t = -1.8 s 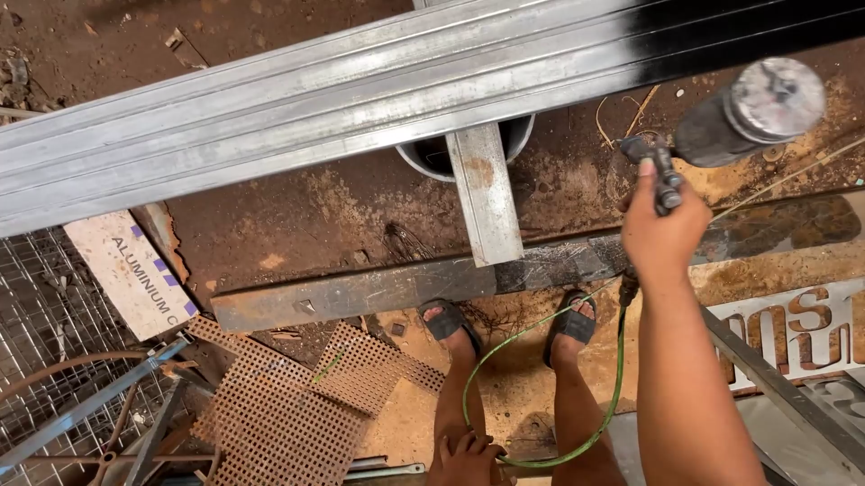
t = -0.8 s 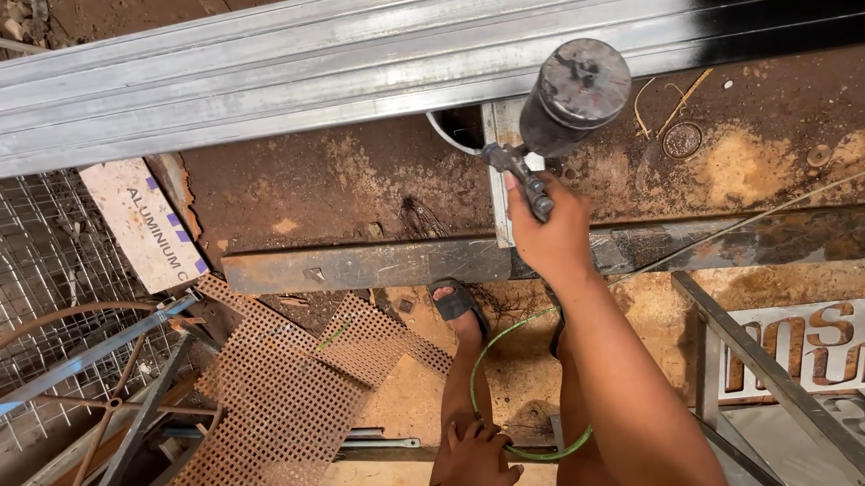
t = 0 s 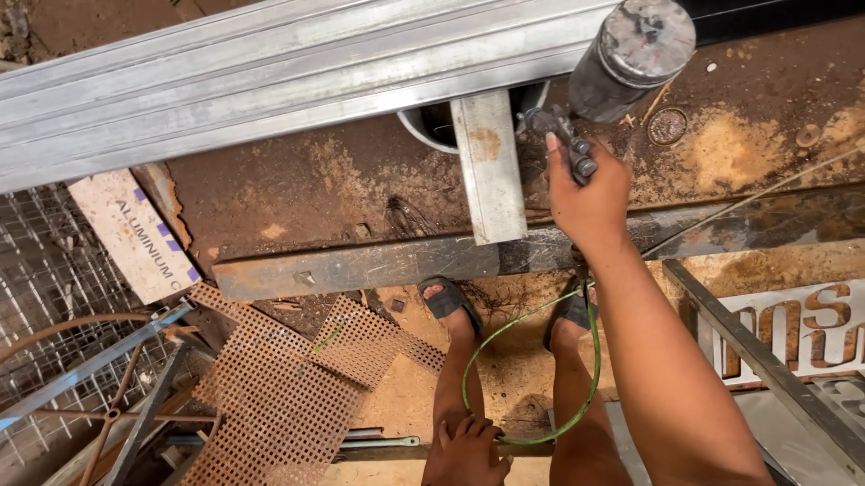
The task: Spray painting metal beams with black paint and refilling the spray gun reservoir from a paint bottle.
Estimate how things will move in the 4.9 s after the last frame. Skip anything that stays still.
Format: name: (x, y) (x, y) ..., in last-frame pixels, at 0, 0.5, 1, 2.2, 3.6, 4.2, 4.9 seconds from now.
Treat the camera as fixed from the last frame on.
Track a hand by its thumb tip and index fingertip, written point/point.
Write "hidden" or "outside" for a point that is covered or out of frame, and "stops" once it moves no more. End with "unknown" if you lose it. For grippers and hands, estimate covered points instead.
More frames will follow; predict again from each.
metal spray gun with paint cup: (592, 103) (759, 94) (817, 99) (524, 113) (622, 105) (738, 95) (703, 105)
green air hose: (551, 436) (586, 416) (599, 415) (554, 431) (571, 420) (589, 401) (590, 414)
left hand: (511, 456)/(503, 437) (514, 429)/(507, 426) (516, 428)/(514, 425) (502, 454)/(500, 430) (514, 450)/(508, 425) stops
right hand: (550, 144)/(554, 170) (700, 123)/(693, 150) (759, 123)/(752, 144) (493, 156)/(503, 176) (581, 144)/(584, 160) (698, 117)/(695, 134) (663, 135)/(665, 150)

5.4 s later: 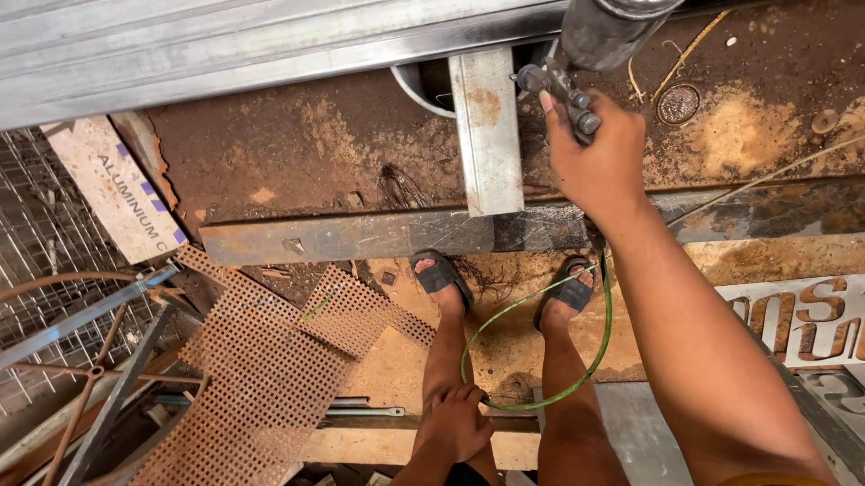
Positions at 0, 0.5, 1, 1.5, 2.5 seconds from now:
metal spray gun with paint cup: (578, 62) (489, 67) (511, 61) (586, 54) (738, 40)
green air hose: (560, 396) (544, 395) (542, 397) (553, 390) (575, 367)
left hand: (490, 419)/(486, 399) (485, 419)/(481, 401) (485, 420)/(481, 398) (488, 419)/(484, 395) (500, 413)/(499, 384)
right hand: (551, 113)/(553, 129) (466, 109)/(477, 124) (488, 99)/(489, 109) (555, 78)/(555, 107) (695, 64)/(688, 91)

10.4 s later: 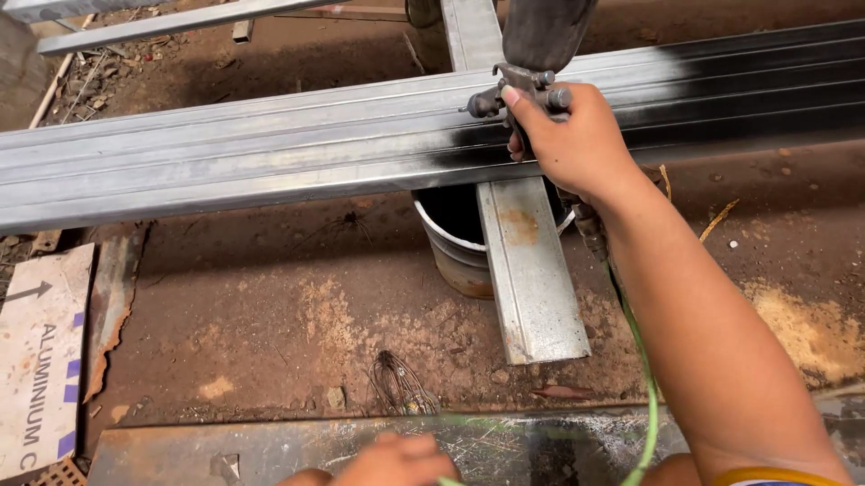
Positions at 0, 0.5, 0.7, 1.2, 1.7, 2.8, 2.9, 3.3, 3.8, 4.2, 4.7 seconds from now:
metal spray gun with paint cup: (530, 78) (661, 85) (718, 68) (803, 74) (751, 85) (807, 83) (818, 80) (738, 92) (596, 100) (536, 97) (550, 97)
green air hose: (649, 446) (561, 436) (598, 410) (665, 405) (676, 417) (656, 432) (659, 428) (654, 436) (620, 437) (589, 436) (589, 433)
left hand: (447, 481)/(440, 466) (463, 335)/(434, 344) (498, 308)/(486, 288) (564, 308)/(568, 287) (577, 307)/(582, 297) (563, 315)/(578, 311) (564, 314)/(578, 311) (564, 315)/(581, 311) (565, 318)/(579, 313) (556, 342)/(578, 318) (556, 342)/(576, 320)
right hand: (508, 92)/(505, 128) (625, 99)/(617, 140) (683, 85)/(680, 133) (766, 83)/(757, 121) (722, 101)/(710, 144) (772, 89)/(761, 125) (781, 87)/(782, 132) (707, 103)/(702, 150) (572, 114)/(590, 166) (515, 106)/(525, 149) (526, 106)/(535, 144)

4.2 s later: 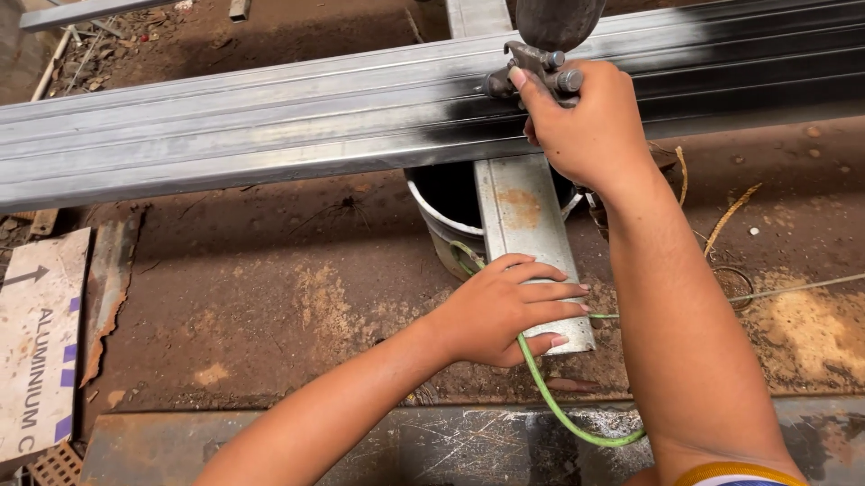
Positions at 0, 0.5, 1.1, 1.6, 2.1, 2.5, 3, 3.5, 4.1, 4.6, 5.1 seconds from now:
metal spray gun with paint cup: (541, 61) (557, 62) (637, 46) (716, 47) (801, 47) (790, 44) (643, 55) (559, 68) (598, 62) (750, 47) (835, 29)
green air hose: (595, 440) (595, 437) (627, 432) (649, 424) (659, 422) (659, 428) (639, 441) (613, 442) (619, 440) (663, 423) (693, 416)
left hand: (560, 337)/(585, 311) (560, 337)/(583, 313) (581, 340)/(595, 317) (583, 330)/(600, 307) (583, 329)/(602, 298) (583, 329)/(600, 300) (577, 328)/(599, 302) (560, 320)/(579, 278) (568, 328)/(588, 290) (603, 335)/(609, 282) (607, 334)/(609, 284)
right hand: (517, 73)/(527, 122) (529, 74)/(539, 118) (609, 59)/(617, 102) (692, 46)/(683, 81) (783, 32)/(772, 69) (764, 33)/(756, 73) (620, 63)/(619, 105) (539, 79)/(548, 123) (578, 71)/(581, 111) (730, 42)/(720, 80) (844, 14)/(818, 49)

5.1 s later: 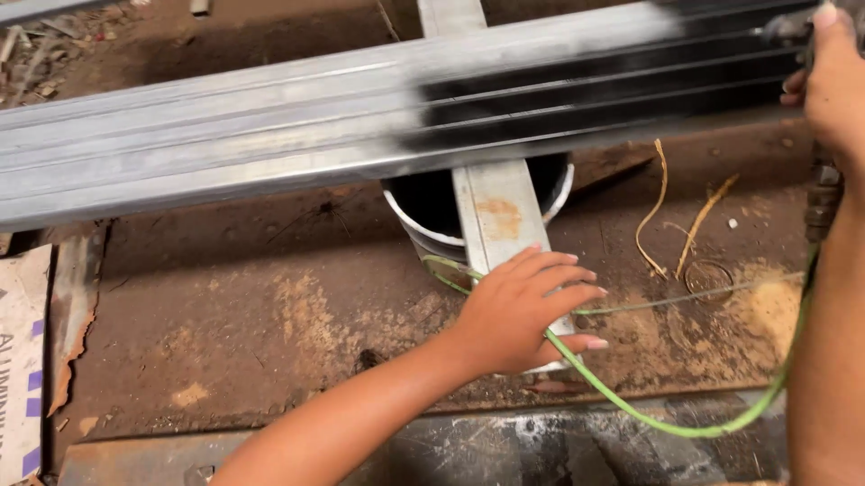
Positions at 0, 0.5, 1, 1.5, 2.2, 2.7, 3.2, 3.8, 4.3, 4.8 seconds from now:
metal spray gun with paint cup: (816, 24) (716, 13) (572, 31) (506, 37) (570, 32) (635, 34) (723, 35) (818, 136) (685, 42) (579, 21)
green air hose: (689, 432) (686, 446) (665, 449) (655, 440) (660, 445) (673, 446) (686, 438) (694, 423) (685, 438) (676, 435)
right hand: (825, 8)/(799, 44) outside/(723, 13) (554, 21)/(557, 68) (488, 25)/(495, 46) (556, 19)/(567, 25) (632, 2)/(647, 8) (747, 26)/(720, 24) (816, 44)/(821, 45) (700, 18)/(683, 38) (564, 8)/(568, 27)

